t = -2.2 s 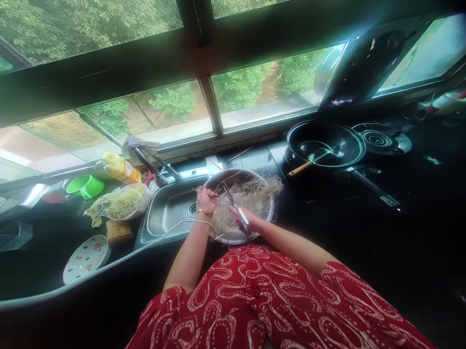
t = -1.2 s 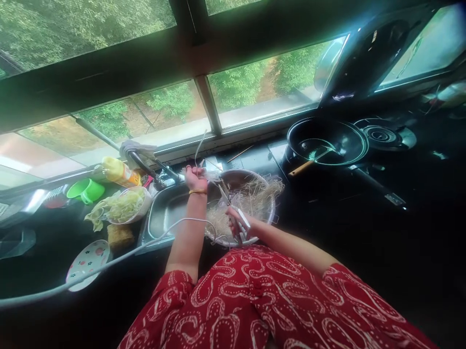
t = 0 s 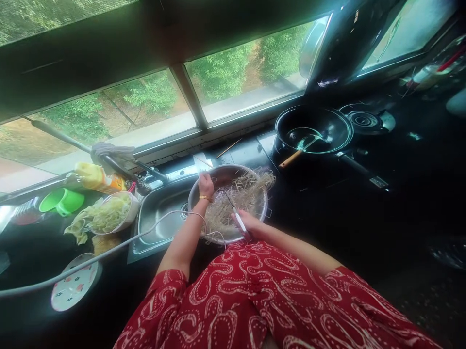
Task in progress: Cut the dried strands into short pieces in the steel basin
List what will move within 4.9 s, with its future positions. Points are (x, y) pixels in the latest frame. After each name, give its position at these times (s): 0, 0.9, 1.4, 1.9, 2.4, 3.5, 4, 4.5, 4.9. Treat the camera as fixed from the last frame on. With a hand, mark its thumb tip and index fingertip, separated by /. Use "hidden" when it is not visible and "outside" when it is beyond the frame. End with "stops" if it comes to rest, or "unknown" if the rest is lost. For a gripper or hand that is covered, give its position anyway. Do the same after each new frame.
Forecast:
steel kitchen scissors: hidden (287, 219) (279, 212) (246, 200) (253, 206) (250, 197) (249, 205) (245, 205) (243, 204)
bunch of dried noodle strands: (239, 199) (235, 194) (232, 190) (225, 197) (219, 196) hidden (225, 199) (220, 204) (219, 205)
left hand: (207, 172)/(209, 172) (272, 193)/(257, 175) (243, 167)/(239, 158) (221, 186)/(219, 178) (196, 167)/(203, 174) unknown

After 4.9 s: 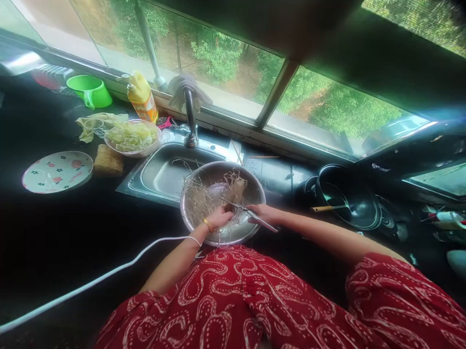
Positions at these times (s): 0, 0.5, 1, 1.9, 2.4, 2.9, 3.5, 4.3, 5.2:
steel kitchen scissors: (248, 211) (244, 210) (245, 208) (249, 212) (251, 211) (249, 211) (262, 204) (268, 194) (248, 205)
left hand: (232, 216)/(234, 216) (232, 217)/(231, 219) (233, 213)/(234, 214) (233, 217)/(235, 220) (233, 217)/(233, 222) (235, 219)/(234, 223) (239, 189)/(237, 194) (218, 142)/(217, 147) (226, 140)/(224, 146)
right hand: (249, 222)/(245, 214) (249, 222)/(246, 212) (248, 217)/(254, 213) (253, 223)/(258, 224) (255, 220)/(260, 220) (252, 219)/(258, 220) (272, 209)/(274, 209) (277, 202)/(275, 195) (259, 207)/(255, 200)

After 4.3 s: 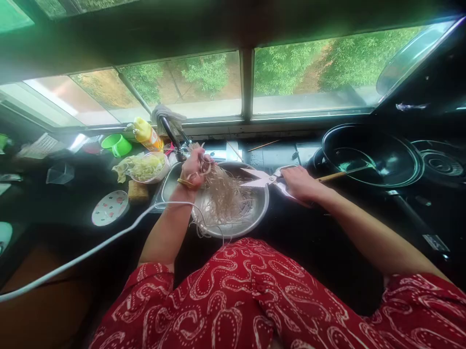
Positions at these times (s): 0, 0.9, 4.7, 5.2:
steel kitchen scissors: (272, 179) (259, 196) (240, 202) (239, 201)
bunch of dried noodle strands: (221, 191) (222, 188) (228, 199) (229, 198)
left hand: (204, 148)/(203, 153) (211, 143)/(211, 150) (205, 189)/(203, 194) (209, 186)/(207, 192)
right hand: (282, 185)/(280, 178) (270, 195)/(265, 189) (234, 209)/(238, 213) (230, 209)/(234, 213)

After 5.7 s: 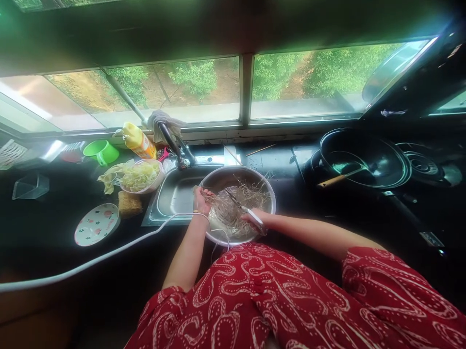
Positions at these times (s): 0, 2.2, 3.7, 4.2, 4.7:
steel kitchen scissors: (244, 208) (275, 203) (265, 217) (262, 217) (265, 222)
left hand: (202, 185)/(201, 191) (222, 188)/(217, 182) (225, 218)/(216, 223) unknown
right hand: (240, 219)/(248, 222) (272, 214)/(278, 213) (264, 226)/(270, 230) (262, 223)/(267, 232) (276, 231)/(265, 239)

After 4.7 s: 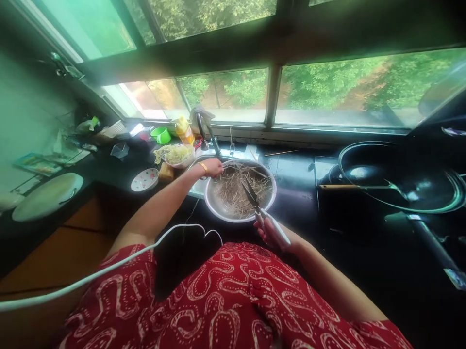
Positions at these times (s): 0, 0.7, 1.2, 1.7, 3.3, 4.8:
steel kitchen scissors: (259, 210) (237, 202) (238, 198) hidden (247, 205) (237, 206)
left hand: (219, 168)/(218, 173) (216, 192)/(214, 196) (216, 196)/(217, 199) (218, 187)/(220, 190) (228, 175)/(232, 179) (192, 180)/(199, 184)
right hand: (265, 217)/(256, 227) (238, 200)/(231, 214) (237, 198)/(233, 211) unknown

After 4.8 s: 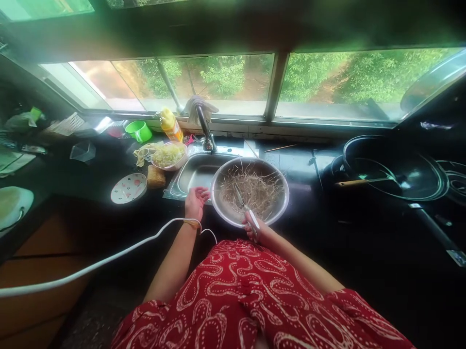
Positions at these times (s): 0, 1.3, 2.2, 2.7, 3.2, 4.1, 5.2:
steel kitchen scissors: (245, 207) (260, 207) (255, 199) hidden hidden (276, 211) (257, 193)
left hand: (194, 184)/(202, 188) (236, 194)/(230, 195) (236, 173)/(236, 178) (243, 200)/(242, 205) (242, 169)/(242, 170) (230, 184)/(231, 184) (227, 197)/(226, 199)
right hand: (244, 212)/(244, 223) (255, 211)/(254, 222) (262, 208)/(248, 216) unknown

